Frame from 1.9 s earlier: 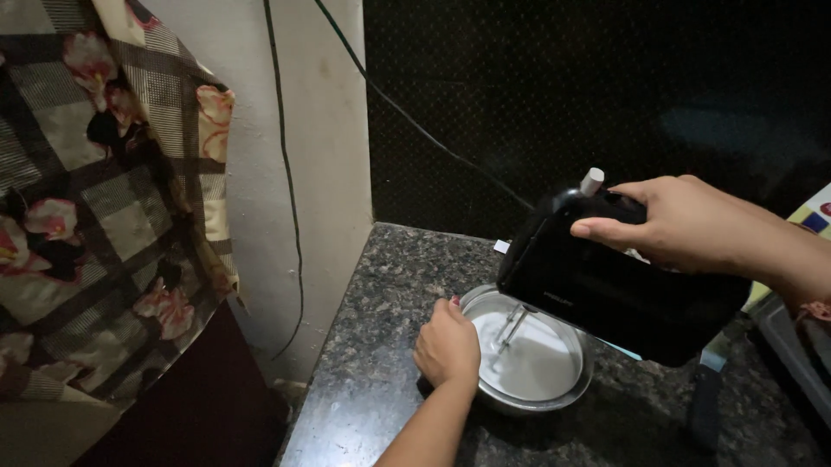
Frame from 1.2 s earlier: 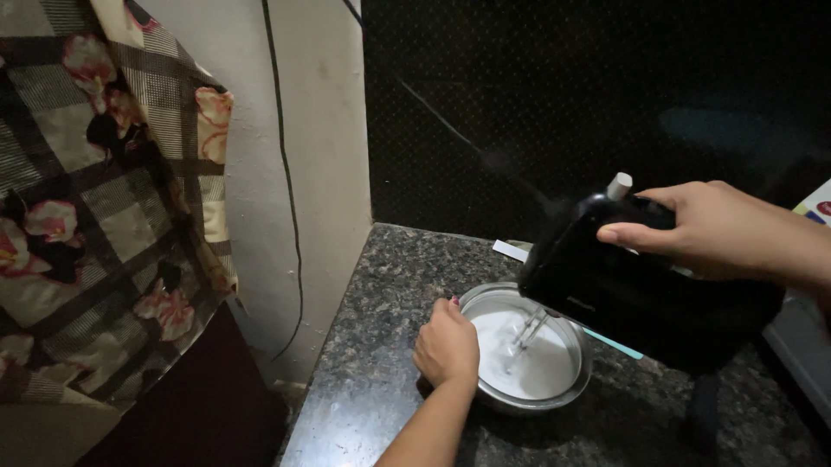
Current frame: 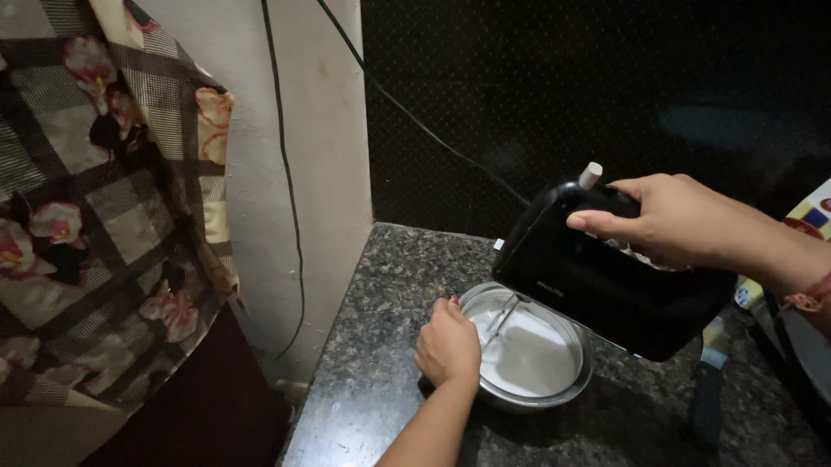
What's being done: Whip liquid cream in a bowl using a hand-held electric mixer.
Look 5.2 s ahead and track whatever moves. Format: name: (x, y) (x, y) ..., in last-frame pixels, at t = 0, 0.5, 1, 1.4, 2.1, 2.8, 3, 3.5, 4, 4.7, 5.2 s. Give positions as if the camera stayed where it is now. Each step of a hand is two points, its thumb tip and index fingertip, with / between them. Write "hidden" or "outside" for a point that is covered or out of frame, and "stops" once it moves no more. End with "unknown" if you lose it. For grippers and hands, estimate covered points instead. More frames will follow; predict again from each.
black electric hand mixer: (610, 272) (661, 283) (629, 281) (624, 290) (648, 297) (643, 307) (645, 293) (648, 306) (607, 287) (631, 285) (648, 302)
right hand: (577, 227)/(624, 233) (629, 237)/(664, 226) (594, 235)/(638, 212) (587, 244)/(622, 238) (610, 257)/(635, 251) (604, 272)/(639, 267) (607, 253)/(653, 234) (605, 259)/(643, 259) (576, 254)/(594, 248) (596, 251)/(637, 217) (613, 263)/(645, 250)

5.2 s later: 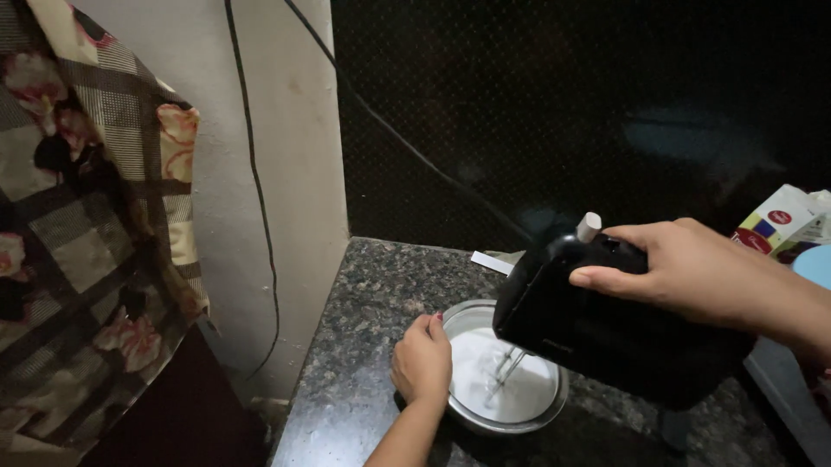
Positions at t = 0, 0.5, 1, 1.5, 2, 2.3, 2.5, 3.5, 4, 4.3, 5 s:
black electric hand mixer: (618, 320) (634, 313) (610, 309) (631, 316) (634, 305) (603, 296) (597, 297) (646, 316) (618, 306) (618, 309) (624, 312)
right hand: (583, 282)/(615, 266) (600, 271)/(642, 240) (578, 270)/(623, 238) (601, 276)/(633, 246) (602, 270)/(644, 233) (568, 263)/(615, 229) (561, 260)/(601, 237) (610, 274)/(654, 235) (588, 265)/(629, 236) (593, 268)/(634, 240) (597, 272)/(626, 246)

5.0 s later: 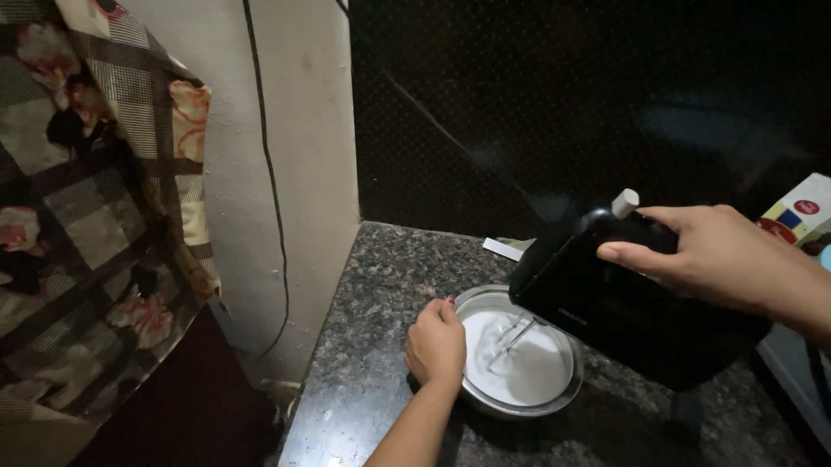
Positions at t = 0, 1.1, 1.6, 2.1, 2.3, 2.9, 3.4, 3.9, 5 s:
black electric hand mixer: (638, 300) (634, 286) (663, 298) (634, 296) (626, 294) (677, 308) (639, 298) (642, 300) (668, 311)
right hand: (611, 259)/(640, 234) (609, 241)/(640, 230) (630, 250)/(672, 235) (611, 252)/(636, 241) (607, 252)/(631, 241) (648, 259)/(662, 257) (608, 254)/(642, 231) (611, 258)/(637, 256) (622, 256)/(669, 275)

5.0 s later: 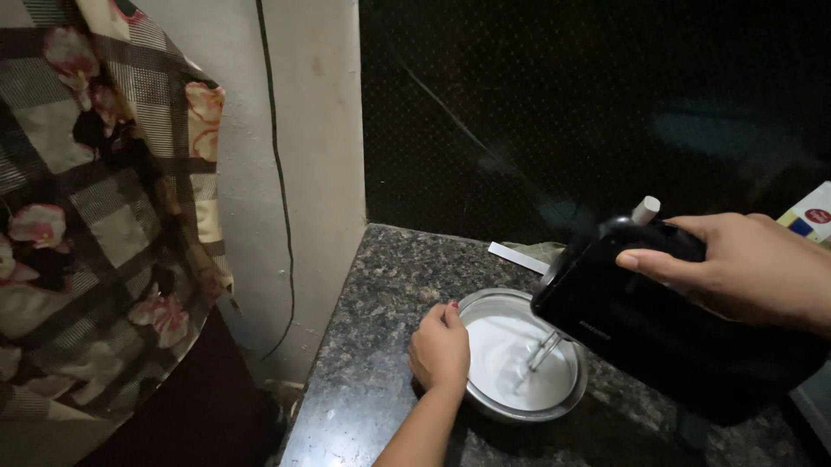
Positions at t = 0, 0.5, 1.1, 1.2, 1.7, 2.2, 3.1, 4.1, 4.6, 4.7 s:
black electric hand mixer: (675, 320) (662, 308) (627, 305) (626, 306) (639, 311) (635, 318) (619, 321) (615, 333) (630, 335) (631, 335)
black power cord: (441, 105) (441, 105) (441, 105) (441, 105) (441, 105) (441, 105) (441, 105) (441, 105) (455, 91) (455, 86)
left hand: (451, 304)/(452, 313) (450, 304)/(452, 315) (456, 295)/(439, 294) (490, 266)/(479, 262) (649, 246)/(615, 225) (669, 247)/(607, 214) (664, 224)/(577, 214) (710, 248)/(571, 230) (711, 254)/(586, 241) (713, 238)/(586, 233)
right hand: (629, 263)/(677, 283) (622, 257)/(672, 245) (597, 240)/(638, 261) (592, 235)/(629, 262) (617, 238)/(647, 251) (609, 228)/(637, 244) (606, 212)/(600, 261) (662, 272)/(650, 241) (724, 255)/(684, 247) (713, 255)/(693, 226)

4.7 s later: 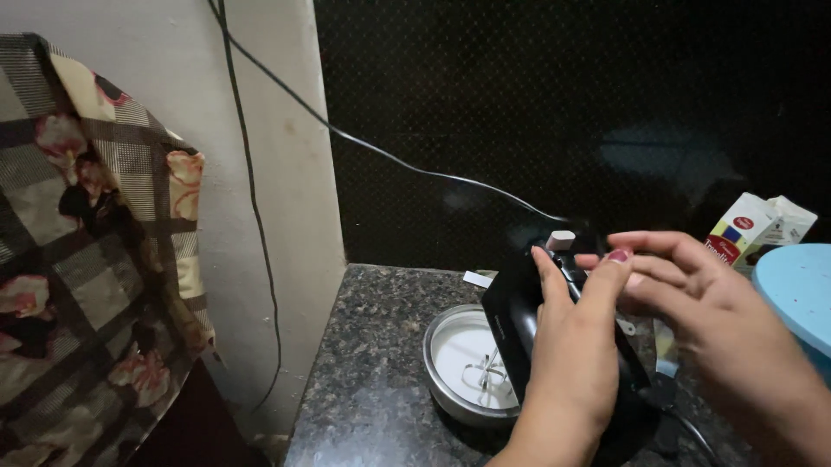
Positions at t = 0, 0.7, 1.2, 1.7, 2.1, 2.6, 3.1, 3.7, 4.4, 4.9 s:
black electric hand mixer: (571, 350) (570, 351) (592, 356) (612, 346) (615, 342) (609, 336) (606, 340) (621, 340) (609, 362) (614, 367)
black power cord: (384, 153) (362, 196) (352, 207) (312, 320) (319, 318) (324, 319) (323, 350) stops
left hand: (617, 259)/(530, 260) (595, 292)/(535, 256) (546, 319)/(510, 285) (440, 358)/(427, 338) (406, 367)/(398, 366) (412, 346)/(410, 339) (428, 345)/(417, 342) (422, 371)/(413, 339) (422, 393)/(406, 351) (422, 393)/(407, 344)
right hand: (632, 272)/(617, 247) (589, 319)/(596, 250) (581, 327)/(594, 264) (577, 289)/(616, 239) (574, 283)/(610, 247) (575, 249)/(608, 285) (568, 259)/(609, 295) (592, 261)/(624, 294) (584, 268)/(601, 308) (593, 278)/(594, 306)

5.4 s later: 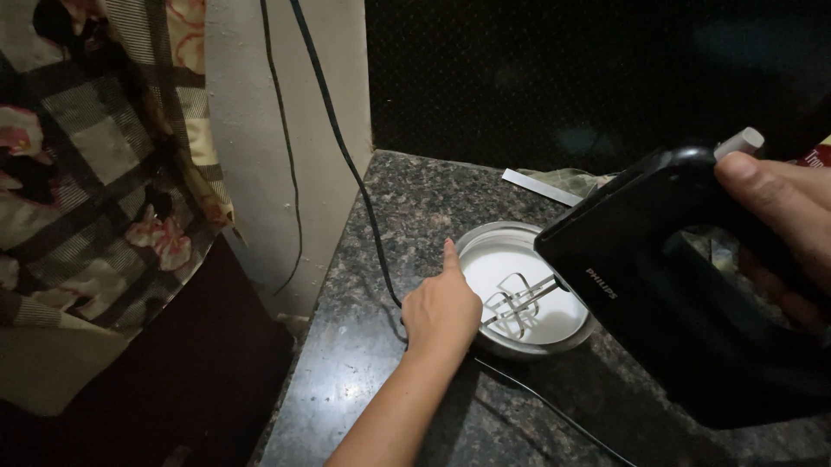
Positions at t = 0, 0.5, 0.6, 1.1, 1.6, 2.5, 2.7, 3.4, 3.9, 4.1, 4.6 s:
black electric hand mixer: (696, 285) (698, 289) (701, 289) (685, 256) (674, 266) (670, 253) (674, 249) (676, 260) (649, 238) (669, 261) (654, 231)
left hand: (455, 290)/(442, 242) (454, 292)/(443, 240) (455, 286)/(445, 241) (459, 300)/(446, 247) (487, 343)/(449, 241) (495, 344)/(445, 241) (489, 341)/(446, 243) (495, 343)/(444, 244) stops
right hand: (709, 171)/(695, 232) (691, 198)/(700, 230) (702, 209)/(707, 224) (672, 190)/(700, 202) (652, 192)/(672, 190) (645, 174)/(679, 187) (646, 167)/(681, 178) (678, 180)/(668, 192) (640, 162)/(681, 180) (653, 190)/(675, 184) (641, 157)/(678, 175)

